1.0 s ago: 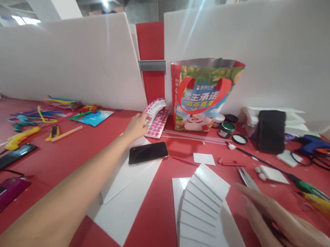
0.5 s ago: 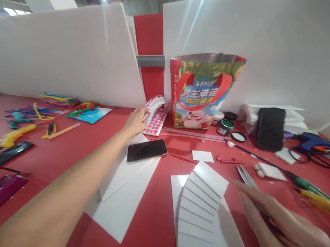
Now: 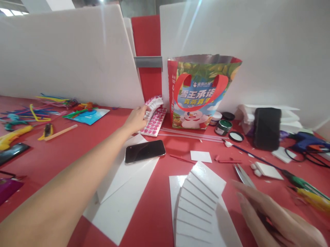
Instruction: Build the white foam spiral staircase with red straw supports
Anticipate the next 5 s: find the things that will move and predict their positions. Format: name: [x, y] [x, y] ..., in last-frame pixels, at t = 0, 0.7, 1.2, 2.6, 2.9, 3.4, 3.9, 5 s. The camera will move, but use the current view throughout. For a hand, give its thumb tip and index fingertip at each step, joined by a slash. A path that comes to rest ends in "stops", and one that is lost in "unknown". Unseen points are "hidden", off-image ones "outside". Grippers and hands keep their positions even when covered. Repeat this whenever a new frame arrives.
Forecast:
plain white foam rectangle: [201, 156] [201, 156] [201, 156] [201, 156] [198, 158] [273, 227] outside [198, 206]
white foam rectangle with dark line: [269, 171] [269, 171] [269, 171] [269, 171] [269, 171] [269, 171] [269, 171] [240, 161]
left hand: [144, 120]/[150, 111] [148, 116]/[152, 108] [152, 113]/[154, 106] [197, 173]/[193, 179] [198, 175]/[193, 181] [199, 187]/[203, 179] [220, 245]/[234, 210] [190, 194]/[202, 180]

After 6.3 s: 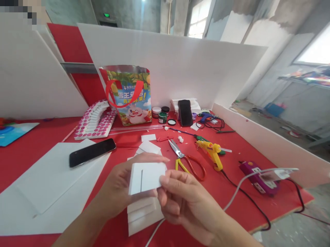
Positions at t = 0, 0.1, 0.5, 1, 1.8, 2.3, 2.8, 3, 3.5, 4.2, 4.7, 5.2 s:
white foam rectangle with dark line: [147, 178] [146, 175] [102, 142] [110, 140] [121, 147] [121, 148] [122, 147] [121, 146] [120, 146] [119, 146] [115, 145] [111, 144]
yellow hot glue gun: [212, 150] [212, 150] [212, 150] [208, 140] [162, 139] [162, 140] [161, 140] [161, 140] [161, 140] [158, 144] [154, 148] [154, 151]
left hand: [161, 188]/[163, 162] [155, 184]/[157, 165] [108, 144]/[119, 139] [115, 144]/[123, 141] [121, 153]/[134, 148] [122, 153]/[136, 148] [123, 152]/[135, 147] [123, 152]/[134, 146] [124, 151]/[134, 148] [123, 151]/[131, 145] [121, 150]/[128, 143] [118, 149]/[124, 141]
right hand: [161, 173]/[164, 194] [167, 179]/[165, 200] [213, 157]/[217, 158] [199, 148]/[202, 151] [152, 147]/[158, 159] [152, 148]/[158, 157] [152, 148]/[158, 157] [151, 149]/[159, 158] [151, 150]/[160, 159] [149, 155]/[146, 156] [146, 158]/[143, 161] [147, 163]/[148, 168]

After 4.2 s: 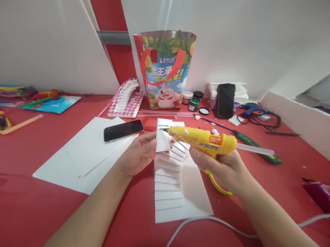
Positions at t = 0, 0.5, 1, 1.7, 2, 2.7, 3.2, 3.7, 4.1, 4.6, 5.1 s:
white foam rectangle with dark line: [164, 135] [159, 133] [155, 130] [155, 129] [165, 139] [165, 141] [166, 141] [163, 139] [161, 136] [157, 132] [154, 130]
yellow hot glue gun: [207, 141] [201, 145] [198, 147] [214, 143] [218, 138] [214, 139] [214, 139] [210, 142] [207, 143] [202, 145] [199, 148]
left hand: [160, 140]/[167, 134] [158, 139]/[164, 131] [155, 136]/[159, 128] [154, 136]/[159, 128] [161, 145]/[170, 136] [162, 146]/[170, 138] [162, 147]/[170, 138] [160, 145]/[168, 137] [158, 143]/[164, 134] [156, 140]/[160, 130] [153, 136]/[155, 127]
right hand: [192, 152]/[185, 151] [189, 155]/[180, 156] [187, 161]/[184, 165] [196, 156]/[193, 162] [198, 148]/[204, 160] [197, 151]/[191, 154] [196, 151]/[191, 155] [194, 154]/[194, 162] [192, 156]/[184, 155] [189, 157]/[186, 164] [186, 161]/[186, 165]

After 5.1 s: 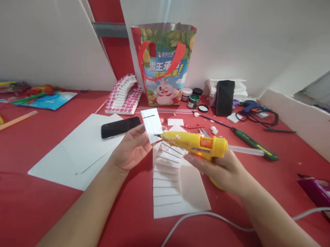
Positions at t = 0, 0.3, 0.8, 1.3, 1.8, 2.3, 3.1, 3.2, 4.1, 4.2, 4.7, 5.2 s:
white foam rectangle with dark line: [152, 126] [151, 125] [145, 120] [146, 119] [146, 121] [148, 123] [181, 145] [181, 145] [188, 130] [187, 132] [182, 136] [183, 136]
yellow hot glue gun: [199, 144] [198, 144] [195, 147] [216, 129] [257, 138] [253, 142] stops
left hand: [151, 132]/[153, 123] [151, 130]/[153, 122] [145, 124]/[149, 111] [142, 121]/[148, 111] [140, 123]/[145, 110] [145, 126]/[152, 118] [169, 151]/[185, 137] [169, 150]/[184, 138] [177, 131]/[176, 131] [174, 130]/[174, 132] [167, 126]/[171, 131] [176, 122]/[173, 133]
right hand: [185, 157]/[185, 162] [185, 157]/[185, 163] [184, 160]/[182, 162] [200, 137]/[196, 145] [240, 142]/[256, 155] [239, 147]/[252, 156] [189, 156]/[188, 137] [189, 156]/[188, 140] [194, 139]/[199, 135] [193, 141]/[198, 136] [190, 144]/[194, 140] [189, 145]/[195, 142]

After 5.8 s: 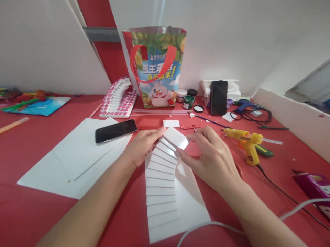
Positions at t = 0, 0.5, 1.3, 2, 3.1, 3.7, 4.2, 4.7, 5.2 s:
left hand: [170, 127]/[169, 140] [170, 128]/[172, 136] [172, 128]/[170, 137] [172, 131]/[168, 140] [168, 127]/[167, 138] [172, 130]/[165, 140] [173, 131]/[168, 140] [177, 141]/[172, 138] [177, 145]/[175, 136]
right hand: [181, 147]/[187, 142] [181, 147]/[187, 142] [178, 148]/[188, 138] [183, 141]/[192, 151] [181, 144]/[191, 152] [181, 144]/[191, 151] [176, 143]/[188, 152] [176, 143]/[187, 151] [175, 145]/[184, 153]

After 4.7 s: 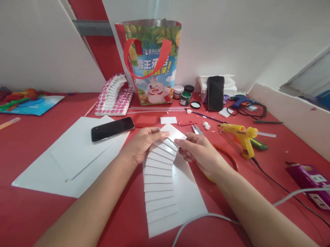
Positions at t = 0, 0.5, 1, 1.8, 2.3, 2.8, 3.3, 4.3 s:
large white foam spiral staircase on base: [161, 179] [161, 179] [161, 179] [161, 179] [161, 179] [161, 179] [165, 184] [179, 166]
white foam rectangle with dark line: [173, 134] [173, 134] [173, 134] [174, 135] [173, 135] [173, 136] [174, 138] [189, 146]
left hand: [174, 137]/[169, 134] [175, 140]/[172, 132] [174, 137]/[171, 131] [169, 126]/[165, 136] [163, 129]/[166, 129] [164, 124]/[164, 132] [179, 155]/[155, 136] [172, 160]/[170, 120]
right hand: [173, 139]/[184, 146] [172, 141]/[181, 148] [172, 142]/[182, 148] [173, 138]/[182, 148] [183, 141]/[186, 144] [182, 139]/[184, 146] [199, 121]/[200, 133] [211, 115]/[205, 128]

